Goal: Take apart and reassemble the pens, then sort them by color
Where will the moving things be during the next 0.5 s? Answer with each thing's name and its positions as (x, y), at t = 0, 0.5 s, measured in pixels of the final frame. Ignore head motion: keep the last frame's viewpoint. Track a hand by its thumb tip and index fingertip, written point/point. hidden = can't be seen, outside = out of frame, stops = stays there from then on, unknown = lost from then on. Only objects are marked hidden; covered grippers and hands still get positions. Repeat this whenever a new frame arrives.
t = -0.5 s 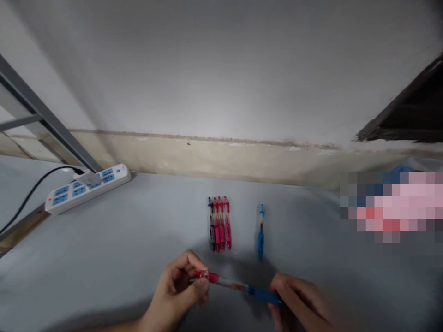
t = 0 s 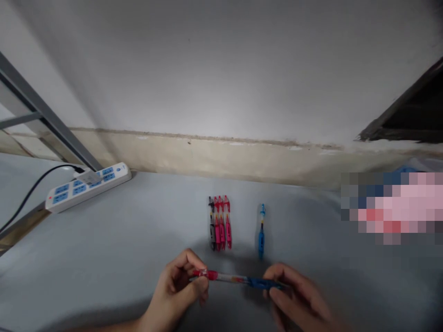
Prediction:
left hand: (208, 276)/(203, 278) (199, 265)/(196, 270)

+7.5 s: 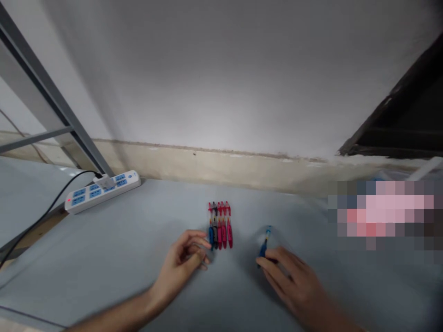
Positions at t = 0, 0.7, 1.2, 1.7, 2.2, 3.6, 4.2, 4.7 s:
blue pen: (264, 249) (238, 278) (234, 280) (239, 276) (239, 273) (237, 268) (243, 258) (237, 271)
left hand: (210, 248)/(207, 237) (224, 273)/(216, 271) (225, 279)/(213, 279) (219, 270)/(216, 270) (221, 270)/(219, 269) (214, 264)/(214, 265) (201, 251)/(200, 252) (215, 265)/(214, 266)
right hand: (275, 268)/(259, 265) (257, 281)/(251, 301) (255, 290)/(243, 278) (259, 292)/(247, 280) (258, 280)/(253, 273) (260, 270)/(266, 285) (275, 264)/(282, 272) (263, 276)/(260, 275)

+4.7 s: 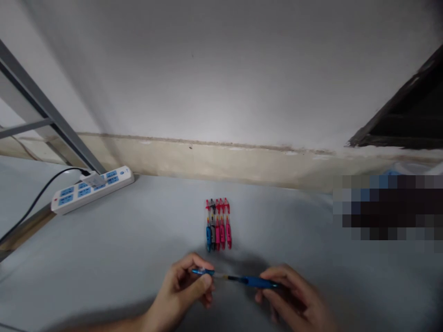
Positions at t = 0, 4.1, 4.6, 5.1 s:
blue pen: (235, 279) (200, 265) (197, 253) (201, 225)
left hand: (211, 273)/(211, 271) (198, 235)/(194, 224) (197, 229)/(194, 215) (202, 216)/(199, 198)

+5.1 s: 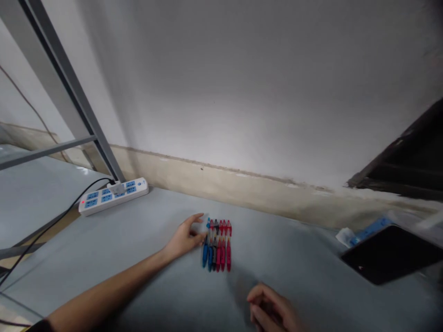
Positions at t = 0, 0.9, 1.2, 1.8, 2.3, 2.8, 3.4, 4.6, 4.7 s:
black pen: (215, 244) (238, 250) (240, 248) (241, 246) (246, 244) (245, 245) (252, 248) (257, 244) (257, 244)
blue pen with red top: (211, 244) (233, 249) (236, 248) (236, 245) (242, 243) (241, 244) (248, 246) (253, 243) (253, 243)
blue pen: (206, 243) (228, 248) (231, 247) (231, 245) (236, 243) (236, 244) (242, 246) (232, 290) (230, 285)
red pen: (219, 244) (242, 251) (244, 249) (246, 247) (250, 245) (249, 245) (257, 248) (261, 245) (261, 245)
red pen: (224, 244) (247, 251) (249, 250) (250, 248) (255, 245) (253, 246) (261, 249) (266, 246) (266, 246)
red pen: (228, 245) (252, 252) (254, 251) (255, 249) (259, 245) (258, 246) (265, 250) (270, 246) (270, 246)
left hand: (208, 234)/(207, 216) (229, 278)/(238, 268) (232, 276)/(237, 263) (228, 274)/(236, 268) (227, 272)/(243, 266) (215, 243)/(218, 242) (239, 260)/(238, 243) (233, 266)/(234, 270) (232, 263)/(231, 266)

